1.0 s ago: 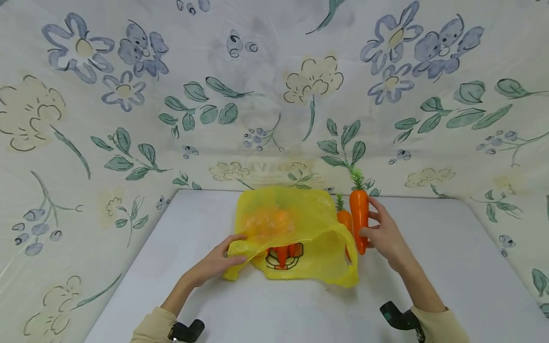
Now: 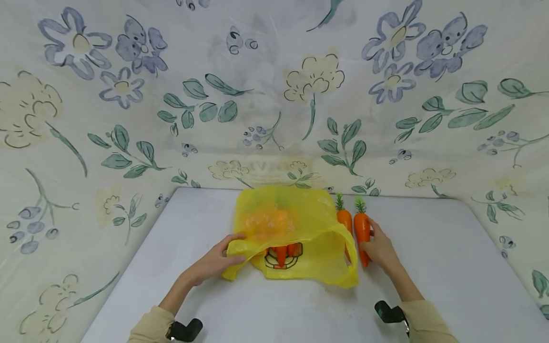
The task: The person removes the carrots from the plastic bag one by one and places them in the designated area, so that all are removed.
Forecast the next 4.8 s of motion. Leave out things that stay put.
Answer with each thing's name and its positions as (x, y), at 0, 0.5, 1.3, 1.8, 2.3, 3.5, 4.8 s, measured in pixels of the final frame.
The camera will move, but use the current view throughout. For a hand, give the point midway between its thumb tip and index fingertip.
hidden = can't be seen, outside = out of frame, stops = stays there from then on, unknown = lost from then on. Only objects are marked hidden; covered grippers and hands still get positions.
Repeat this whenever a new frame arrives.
right hand: (351, 231) (347, 231) (350, 231) (349, 226) (345, 222) (329, 202) (277, 244)

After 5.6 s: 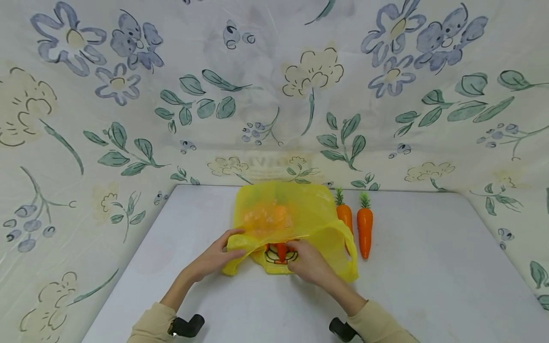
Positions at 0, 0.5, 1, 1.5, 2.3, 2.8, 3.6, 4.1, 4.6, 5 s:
right hand: (273, 252) (275, 242) (273, 238) (264, 233) (269, 237) (273, 237) (275, 237) (278, 237) stops

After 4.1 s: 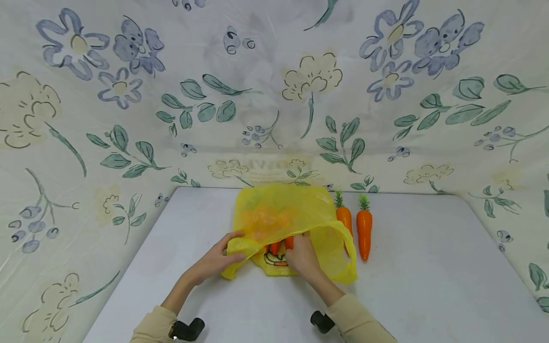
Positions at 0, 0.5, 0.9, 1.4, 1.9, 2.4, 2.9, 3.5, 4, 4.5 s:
orange toy carrot: (286, 232) (288, 235) (289, 237) (294, 239) (302, 241) (301, 249) (298, 257) (296, 264) (300, 264) (309, 248)
right hand: (278, 239) (279, 239) (280, 242) (286, 242) (291, 246) (291, 252) (289, 261) (287, 268) (293, 268) (300, 251)

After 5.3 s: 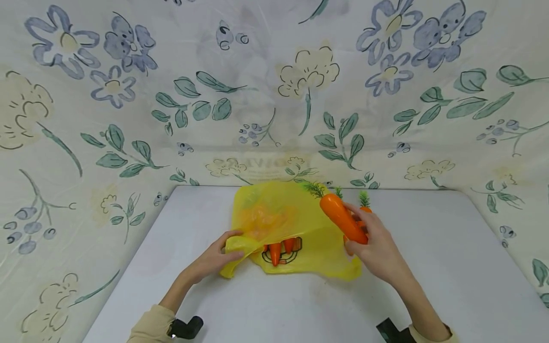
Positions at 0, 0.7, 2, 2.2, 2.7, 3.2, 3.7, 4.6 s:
orange toy carrot: (342, 218) (374, 210) (387, 221) (383, 225) (383, 226) (383, 227) (382, 229) hidden
right hand: (331, 222) (361, 214) (375, 226) (369, 228) (369, 230) (369, 229) (369, 226) (344, 212)

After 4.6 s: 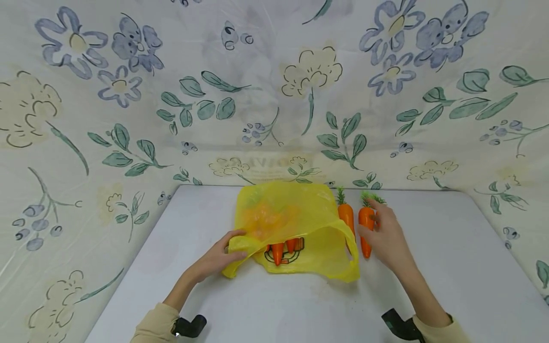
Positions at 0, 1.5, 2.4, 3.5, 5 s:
right hand: (347, 211) (282, 246) (281, 239) (278, 239) (286, 242)

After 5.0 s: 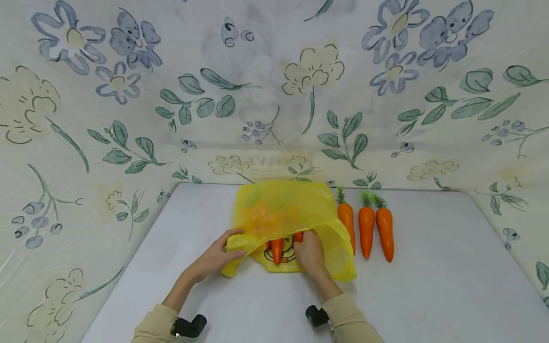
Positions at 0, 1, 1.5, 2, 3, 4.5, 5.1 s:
orange toy carrot: (297, 232) (297, 232) (297, 232) (297, 233) (300, 237) (299, 249) (298, 258)
right hand: (285, 241) (288, 237) (285, 237) (286, 237) (288, 241) (291, 255) (292, 265)

